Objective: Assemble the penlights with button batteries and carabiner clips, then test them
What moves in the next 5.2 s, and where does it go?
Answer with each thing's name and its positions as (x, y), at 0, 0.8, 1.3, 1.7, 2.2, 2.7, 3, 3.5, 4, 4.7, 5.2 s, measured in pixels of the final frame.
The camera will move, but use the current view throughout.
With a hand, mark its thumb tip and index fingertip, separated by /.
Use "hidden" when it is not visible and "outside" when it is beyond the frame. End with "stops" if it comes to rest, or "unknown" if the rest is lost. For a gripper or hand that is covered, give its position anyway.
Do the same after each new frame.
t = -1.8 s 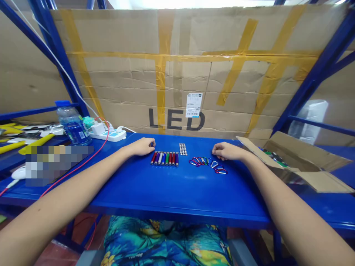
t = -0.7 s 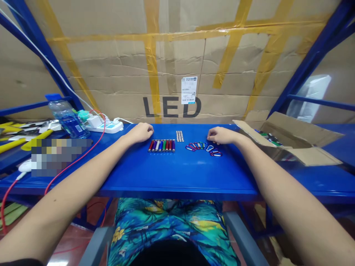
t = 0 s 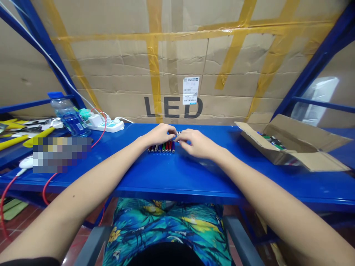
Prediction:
blue-purple penlight body: (174, 147) (174, 145) (182, 135) (202, 118) (200, 123) (198, 127) (197, 128) stops
left hand: (174, 136)/(177, 137) (172, 135)/(174, 136) (170, 128)/(173, 130) (174, 130)/(176, 131) (183, 130)/(186, 131) (177, 140)/(183, 143) (177, 141)/(183, 145) (177, 142)/(182, 147) (177, 140)/(179, 143) stops
right hand: (183, 142)/(176, 144) (176, 148)/(177, 149) (184, 139)/(183, 134) (207, 118)/(200, 116) (204, 126)/(197, 125) (201, 131)/(195, 127) (198, 132)/(194, 124) (197, 134)/(193, 127) stops

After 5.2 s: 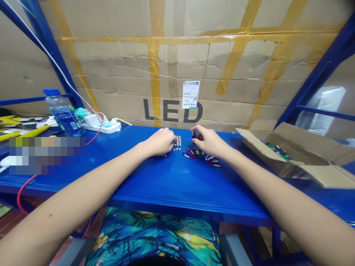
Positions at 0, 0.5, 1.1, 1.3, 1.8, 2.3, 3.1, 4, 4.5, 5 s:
blue-purple penlight body: (194, 135) (192, 136) (189, 136) (187, 139) (187, 138) (188, 138) stops
silver button battery: (174, 149) (175, 150) (183, 134) (184, 134) (185, 135) (187, 136) hidden hidden hidden hidden
silver button battery: (177, 149) (177, 149) (177, 149) (177, 149) (177, 149) (177, 149) (177, 149) (177, 149) (178, 149) (184, 136)
left hand: (172, 143)/(175, 145) (173, 149)/(173, 151) (182, 134)/(182, 134) (183, 134)/(184, 135) (185, 135)/(187, 137) (186, 137)/(189, 140) (186, 138)/(191, 138) (180, 141)/(180, 142) (178, 148)/(175, 151) (181, 139)/(181, 140)
right hand: (194, 139)/(190, 133) (193, 140)/(189, 134) (190, 140)/(184, 131) (188, 142)/(186, 141) (187, 143)/(185, 142) (188, 142)/(185, 141) (193, 139)/(187, 139) stops

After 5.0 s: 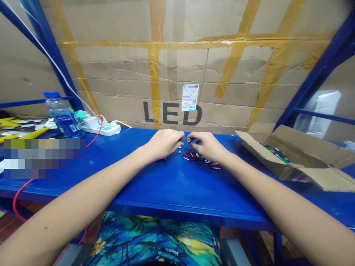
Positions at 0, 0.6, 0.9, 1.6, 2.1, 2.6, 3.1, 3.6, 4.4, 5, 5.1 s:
blue-purple penlight body: (190, 140) (189, 140) (190, 140) (190, 141) (188, 142) (187, 141) (184, 134) (164, 119) (181, 135) (183, 136) (185, 136)
silver penlight end cap: hidden hidden hidden hidden hidden hidden hidden (169, 143) (198, 129) (190, 135) (190, 135)
silver button battery: (180, 152) (180, 152) (180, 152) (179, 151) (186, 140) hidden hidden hidden hidden hidden hidden
left hand: (181, 142)/(180, 143) (188, 140)/(189, 142) (182, 137)/(185, 138) (177, 150)/(176, 151) (187, 141)/(188, 143) (186, 143)/(188, 142) (185, 137)/(185, 138) (165, 116)/(168, 116) (187, 137)/(188, 135) (188, 136)/(189, 137) (187, 135)/(189, 139)
right hand: (193, 144)/(185, 142) (189, 144)/(185, 144) (193, 143)/(186, 143) (194, 144)/(187, 144) (190, 146)/(186, 145) (187, 145)/(185, 145) (183, 139)/(182, 139) (173, 140)/(169, 142) (199, 126)/(200, 127) (190, 134)/(192, 135) (190, 134)/(192, 136)

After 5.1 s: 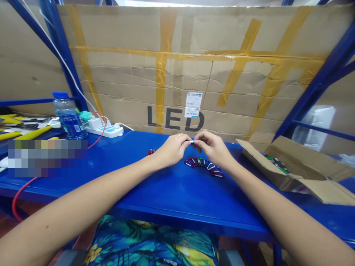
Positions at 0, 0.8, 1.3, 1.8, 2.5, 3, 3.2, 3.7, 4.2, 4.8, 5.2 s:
blue-purple penlight body: (189, 142) (186, 145) (188, 145) (189, 147) stops
silver penlight end cap: (194, 142) (194, 145) (195, 145) (195, 147) stops
left hand: (190, 142)/(193, 145) (191, 147)/(192, 144) (188, 148)/(191, 148) (190, 148)/(192, 149) (190, 149)/(192, 150) (192, 147)/(191, 151) (191, 151)/(191, 152) (189, 150)/(189, 151) (190, 149)/(188, 153) (190, 148)/(188, 153) (190, 150)/(191, 151)
right hand: (194, 141)/(196, 143) (194, 144)/(195, 147) (195, 146)/(196, 150) (193, 148)/(197, 151) (193, 148)/(198, 155) stops

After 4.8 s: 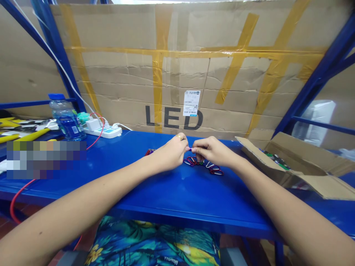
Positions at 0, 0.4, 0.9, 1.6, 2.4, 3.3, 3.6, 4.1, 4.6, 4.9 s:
blue-purple penlight body: (188, 149) (188, 147) (189, 147) (189, 146) (187, 148) (188, 147) (189, 147) (188, 147) (187, 145) (177, 137)
silver penlight end cap: (192, 149) (192, 147) (192, 148) (193, 146) (192, 147) (193, 147) (193, 147) (191, 147) (192, 145) (184, 139)
left hand: (188, 147)/(187, 152) (189, 149)/(189, 150) (189, 147)/(189, 150) (190, 147)/(189, 149) (190, 149)/(190, 151) (191, 148)/(193, 145) (190, 146)/(188, 151) (188, 148)/(186, 152) (190, 147)/(189, 148) (184, 137)/(187, 135)
right hand: (191, 149)/(198, 157) (191, 148)/(198, 155) (191, 148)/(197, 156) (191, 146)/(198, 153) (191, 147)/(198, 155) (193, 146)/(200, 155) (193, 147)/(198, 155) (192, 148)/(198, 156) (193, 146)/(195, 152) (196, 145)/(194, 146)

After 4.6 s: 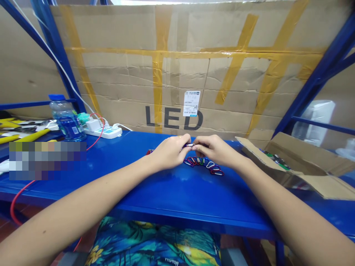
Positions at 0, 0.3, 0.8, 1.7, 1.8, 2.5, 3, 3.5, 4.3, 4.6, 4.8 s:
blue-purple penlight body: (187, 146) (177, 138) (166, 130) (172, 137) (172, 138) (178, 140) stops
silver penlight end cap: (192, 146) (184, 139) (172, 129) (177, 137) (178, 138) (186, 139) stops
blue-purple carabiner clip: (188, 163) (188, 163) (188, 163) (184, 163) (183, 164) (190, 142) (189, 140) stops
left hand: (190, 147)/(189, 148) (183, 138)/(187, 136) (172, 129)/(173, 131) (177, 139)/(178, 140) (178, 139)/(179, 140) (189, 144)/(189, 145) (187, 142)/(187, 144) (189, 142)/(187, 144) (187, 142)/(186, 143) stops
right hand: (193, 146)/(195, 152) (196, 145)/(194, 146) (189, 145)/(185, 148) (187, 164)/(187, 167) (187, 165)/(187, 169) (190, 138)/(192, 141) (191, 138)/(194, 140) (191, 140)/(196, 141) (193, 141)/(194, 146) (191, 142)/(192, 147) (191, 140)/(192, 144)

